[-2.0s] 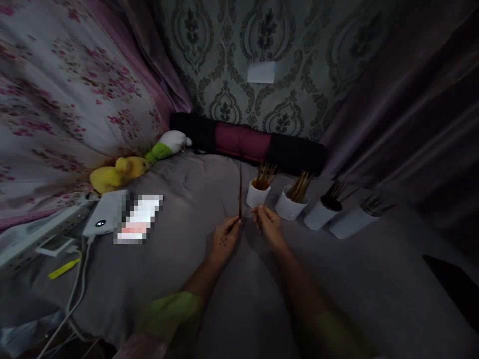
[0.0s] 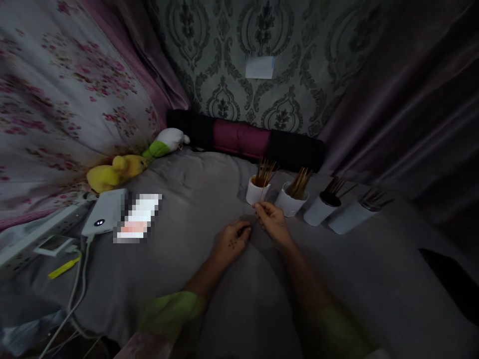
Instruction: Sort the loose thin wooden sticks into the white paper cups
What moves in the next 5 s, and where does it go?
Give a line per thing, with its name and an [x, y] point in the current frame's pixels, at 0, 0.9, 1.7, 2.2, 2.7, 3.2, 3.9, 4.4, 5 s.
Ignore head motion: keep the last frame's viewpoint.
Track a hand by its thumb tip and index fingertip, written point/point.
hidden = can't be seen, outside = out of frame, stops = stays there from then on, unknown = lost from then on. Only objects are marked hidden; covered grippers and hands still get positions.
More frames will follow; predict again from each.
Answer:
thin golden wooden stick: [258, 202] [259, 203] [261, 202] [264, 203] [265, 205] [269, 207] [266, 205] [265, 203] [273, 187]
right hand: [256, 205]/[253, 208] [257, 206]/[253, 211] [258, 206]/[252, 208] [260, 206]/[255, 207] [275, 189]/[269, 193] [286, 179]/[281, 186] [281, 172]/[278, 179] [285, 172]/[280, 177] [290, 157]/[286, 165]

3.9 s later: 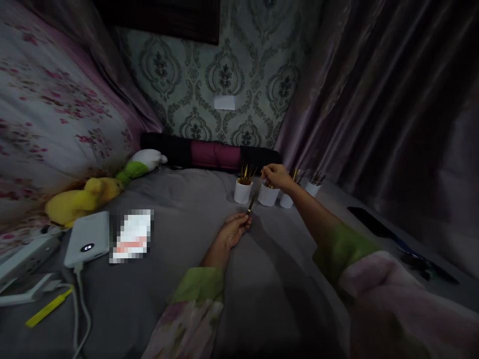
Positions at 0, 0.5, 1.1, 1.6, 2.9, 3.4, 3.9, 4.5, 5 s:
thin golden wooden stick: [256, 193] [256, 191] [258, 179] [258, 162] [249, 172] [248, 174] [248, 173] stops
left hand: [248, 217]/[247, 216] [248, 216]/[246, 217] [243, 213]/[244, 213] [239, 212]/[241, 211] stops
right hand: [262, 167]/[261, 173] [265, 166]/[262, 171] [266, 156]/[264, 162] [266, 136]/[265, 146] [251, 155]/[248, 160] [249, 159]/[247, 164] [248, 161]/[246, 166] [245, 163]/[244, 167] [245, 165]/[245, 168]

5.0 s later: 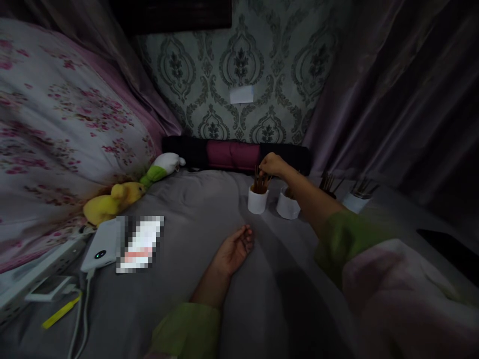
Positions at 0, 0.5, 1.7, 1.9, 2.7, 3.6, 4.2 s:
left hand: [245, 229]/[248, 228] [245, 228]/[248, 228] [245, 229]/[248, 228] [245, 229]/[248, 228] [246, 239]/[248, 236] [334, 247]/[336, 244] [323, 240]/[328, 239]
right hand: [260, 169]/[260, 173] [260, 168]/[261, 171] [269, 159]/[266, 164] [277, 169]/[274, 177] [318, 236]/[317, 247] [376, 199]/[367, 195] [364, 196]/[358, 196]

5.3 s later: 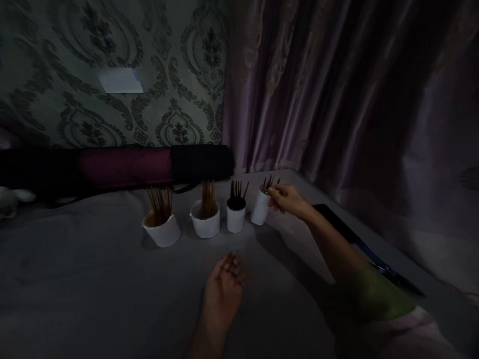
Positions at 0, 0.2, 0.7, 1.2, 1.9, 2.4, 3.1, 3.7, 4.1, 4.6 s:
tall narrow white paper cup of sticks: [261, 206] [266, 200] [271, 184] [264, 178] [260, 175] stops
right hand: [268, 189]/[267, 196] [274, 183]/[272, 189] [275, 168]/[274, 173] [268, 162]/[266, 167] [261, 159]/[260, 165] [259, 161]/[259, 165] [261, 161]/[259, 164] [266, 163]/[262, 165] [263, 170]/[261, 176] [257, 187]/[256, 192]

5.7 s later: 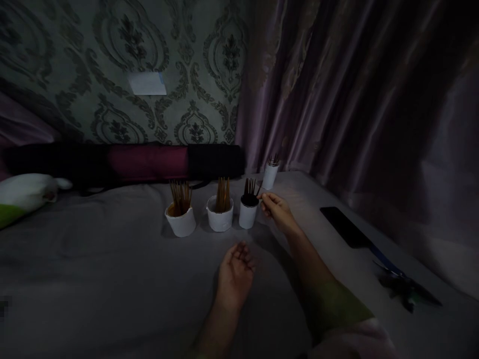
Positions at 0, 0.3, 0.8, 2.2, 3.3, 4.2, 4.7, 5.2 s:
white paper cup with dark interior: [248, 212] [248, 212] [247, 212] [274, 193] [276, 185] stops
right hand: [263, 195]/[258, 199] [257, 199]/[252, 201] [253, 202]/[254, 207] [278, 182]/[279, 187] [278, 175]/[278, 179] [277, 174]/[277, 178] [284, 175]/[280, 177] [269, 194]/[265, 197]

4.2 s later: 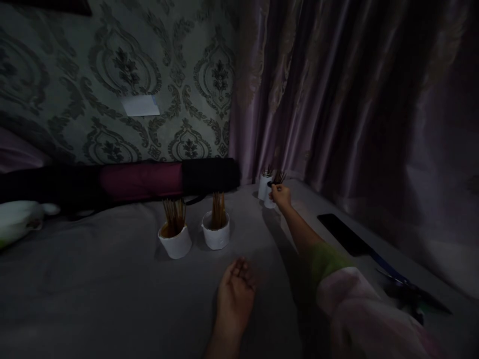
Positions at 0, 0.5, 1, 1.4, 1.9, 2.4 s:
left hand: [239, 262]/[241, 261] [238, 262]/[240, 261] [233, 263]/[234, 261] [216, 261]/[218, 256] [185, 255]/[191, 246] [178, 256]/[184, 245]
right hand: [272, 184]/[271, 188] [278, 185]/[275, 187] [265, 205]/[261, 209] [239, 220]/[240, 218] [223, 225]/[219, 221] [220, 226]/[222, 229]

